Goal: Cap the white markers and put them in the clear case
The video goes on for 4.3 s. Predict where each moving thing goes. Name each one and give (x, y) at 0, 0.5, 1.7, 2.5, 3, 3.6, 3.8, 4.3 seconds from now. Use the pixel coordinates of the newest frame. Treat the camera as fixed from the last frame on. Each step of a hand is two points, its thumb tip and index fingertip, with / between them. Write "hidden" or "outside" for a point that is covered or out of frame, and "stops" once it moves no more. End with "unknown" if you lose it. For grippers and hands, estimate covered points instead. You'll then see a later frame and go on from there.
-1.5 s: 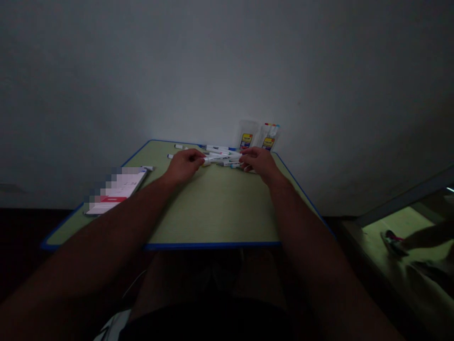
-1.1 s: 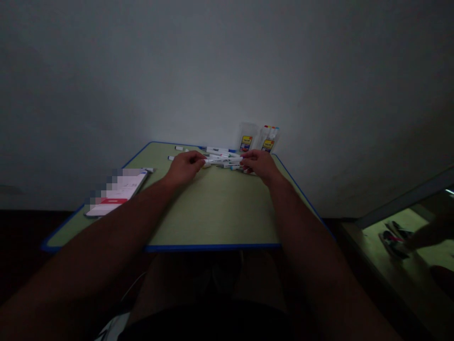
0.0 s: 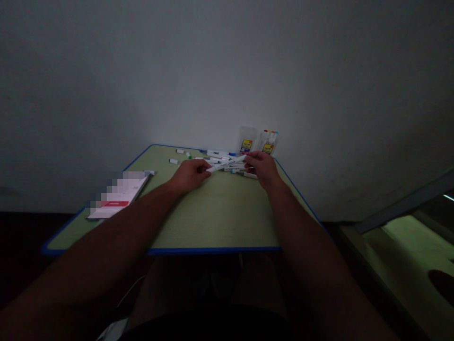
white marker with purple ends: (227, 164) (228, 162) (225, 163) (227, 164) (229, 166) (238, 165) (244, 160) (270, 136)
left hand: (209, 174)/(211, 171) (208, 166)/(211, 164) (209, 171)/(210, 166) (208, 171)/(212, 168) (211, 179)/(214, 171) (212, 185)/(213, 177) stops
right hand: (243, 157)/(245, 155) (244, 157)/(245, 157) (244, 159)/(245, 157) (244, 158)/(244, 155) (246, 156)/(247, 155) (254, 153)/(254, 153) (259, 149)/(259, 150) (288, 124)/(289, 123)

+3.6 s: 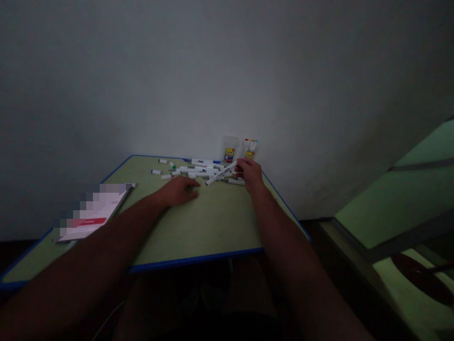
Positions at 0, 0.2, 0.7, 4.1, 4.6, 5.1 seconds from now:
white marker with purple ends: (222, 172) (228, 167) (250, 144) (245, 153) stops
right hand: (237, 160)/(237, 161) (240, 157)/(241, 157) (265, 134)/(266, 133) (249, 138)/(251, 136) (238, 160)/(238, 159) (238, 169)/(237, 171)

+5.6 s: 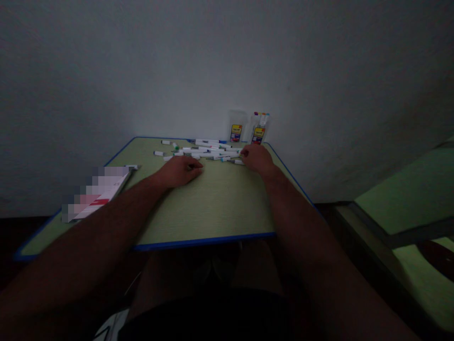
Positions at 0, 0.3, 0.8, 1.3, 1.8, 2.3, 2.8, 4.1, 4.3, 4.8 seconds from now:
white cap with light blue tip: (226, 159) (226, 159) (226, 159) (226, 159) (226, 159) (226, 159) (226, 159) (224, 161) (224, 166) (215, 171)
left hand: (202, 171)/(202, 169) (201, 171)/(201, 167) (201, 170)/(201, 166) (200, 170)/(202, 167) (200, 170)/(201, 167) (202, 170)/(203, 167) (210, 171)/(212, 167) (221, 167)/(227, 163) (221, 167)/(226, 165) (212, 171)/(215, 171)
right hand: (245, 157)/(240, 155) (246, 160)/(241, 157) (247, 165)/(243, 164) (247, 166)/(246, 164) (246, 164)/(245, 163) (244, 159)/(244, 158) stops

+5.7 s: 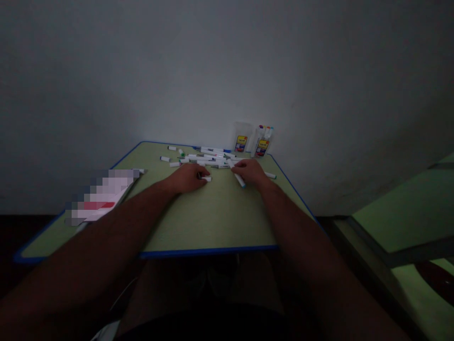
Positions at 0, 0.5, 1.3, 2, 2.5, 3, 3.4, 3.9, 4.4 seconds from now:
white cap with light blue tip: (206, 178) (206, 178) (205, 164) stops
left hand: (205, 181)/(209, 175) (203, 180)/(207, 177) (205, 167)/(206, 166) (204, 167)/(209, 161) (203, 164)/(206, 161) (204, 163)/(201, 162) (204, 164)/(202, 163) (204, 164)/(203, 164) (204, 164)/(205, 165)

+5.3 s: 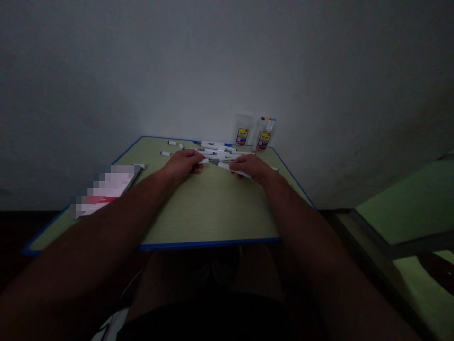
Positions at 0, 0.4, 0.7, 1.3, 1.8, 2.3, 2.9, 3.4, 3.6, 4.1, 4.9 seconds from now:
white marker with light blue ends: (231, 169) (231, 170) (231, 171) (230, 172) (228, 171) (224, 169) (222, 167) (212, 157) stops
white cap with light blue tip: (204, 162) (206, 163) (208, 165) (210, 168) (211, 169) (209, 164) (210, 160) (193, 151) (192, 152) (196, 157) (194, 154)
left hand: (204, 157)/(203, 160) (207, 160)/(205, 163) (209, 161)/(207, 166) (212, 164)/(208, 169) (214, 165)/(210, 170) (215, 171)/(216, 164) (217, 169)/(217, 162) (205, 156)/(202, 152) (203, 156)/(200, 152) (202, 161)/(201, 156) (204, 156)/(201, 154)
right hand: (229, 168)/(230, 169) (227, 170)/(230, 172) (227, 171)/(229, 172) (226, 172)/(229, 173) (226, 172)/(228, 173) (226, 171)/(227, 171) (225, 169)/(224, 170) (228, 158)/(227, 162) (227, 164)/(228, 156) (226, 163)/(225, 155) (230, 159)/(232, 156)

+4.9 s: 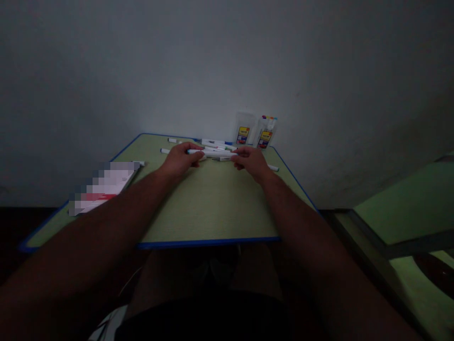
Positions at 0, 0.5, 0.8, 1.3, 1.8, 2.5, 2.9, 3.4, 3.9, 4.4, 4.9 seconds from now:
white cap with light blue tip: (194, 152) (198, 153) (195, 153) (196, 154) (196, 154) stops

